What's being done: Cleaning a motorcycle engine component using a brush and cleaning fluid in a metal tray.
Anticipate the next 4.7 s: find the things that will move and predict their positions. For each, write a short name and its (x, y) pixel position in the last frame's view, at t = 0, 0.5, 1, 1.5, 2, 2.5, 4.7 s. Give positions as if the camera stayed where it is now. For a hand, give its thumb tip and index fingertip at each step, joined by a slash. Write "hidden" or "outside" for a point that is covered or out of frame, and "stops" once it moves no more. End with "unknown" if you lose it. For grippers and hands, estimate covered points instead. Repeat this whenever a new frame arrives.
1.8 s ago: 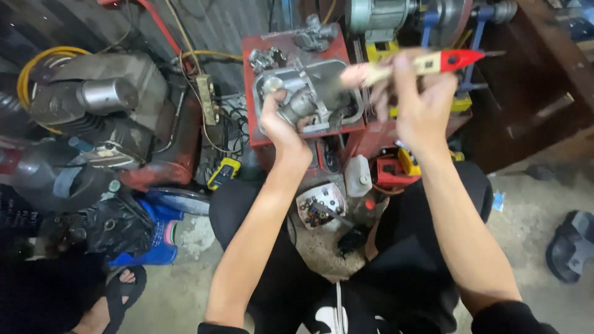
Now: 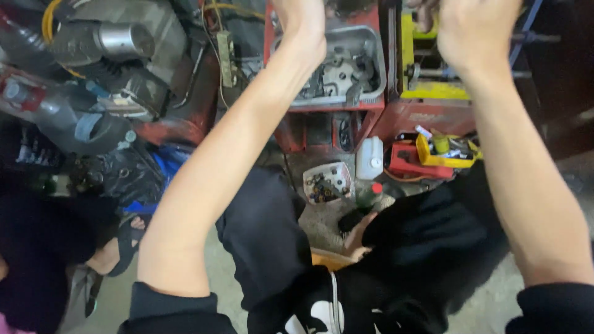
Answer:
grey metal engine part with flanged port: hidden (335, 8) (319, 19) (323, 24) (324, 21) (327, 16) (334, 15)
left hand: outside/(306, 1) outside outside/(311, 7) outside/(312, 3) outside/(318, 7) outside outside
right hand: outside/(424, 8) outside outside outside outside outside outside

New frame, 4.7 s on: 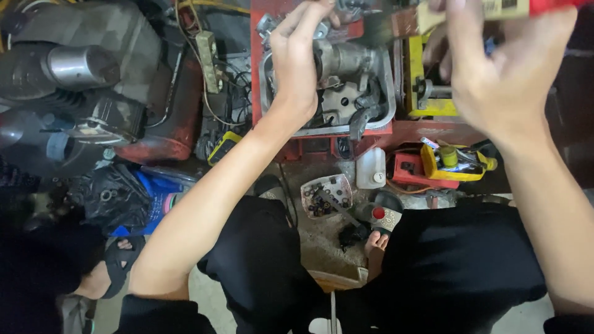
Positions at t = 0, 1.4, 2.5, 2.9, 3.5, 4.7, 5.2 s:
paintbrush with red-tipped wooden handle: (469, 11) (441, 33) (418, 41) (474, 21) (503, 12) (392, 101) (412, 100)
grey metal engine part with flanged port: (340, 58) (326, 52) (349, 33) (312, 45) (324, 47) stops
left hand: (328, 4)/(331, 36) (315, 4)/(315, 39) (311, 1)/(348, 12) outside/(308, 17) (301, 2)/(321, 21) (293, 6)/(309, 23) outside/(314, 12)
right hand: outside/(446, 16) (424, 17)/(412, 38) (357, 36)/(382, 1) (536, 8)/outside outside/(451, 5) (374, 106)/(362, 90) (382, 99)/(375, 92)

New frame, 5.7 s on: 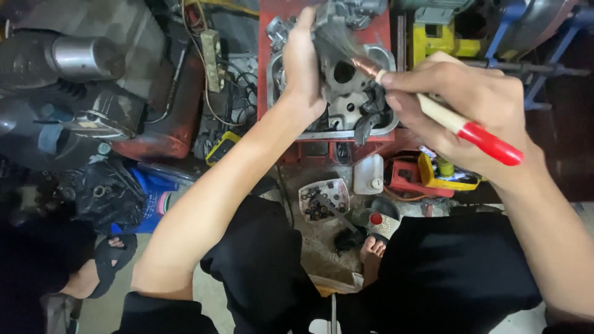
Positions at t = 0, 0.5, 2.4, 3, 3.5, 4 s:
paintbrush with red-tipped wooden handle: (422, 102) (456, 108) hidden hidden (430, 57) (392, 82)
grey metal engine part with flanged port: (340, 58) (327, 51) hidden hidden hidden hidden
left hand: (315, 12)/(339, 30) (308, 4)/(324, 30) unknown
right hand: (403, 92)/(402, 85) (420, 96)/(422, 94) unknown

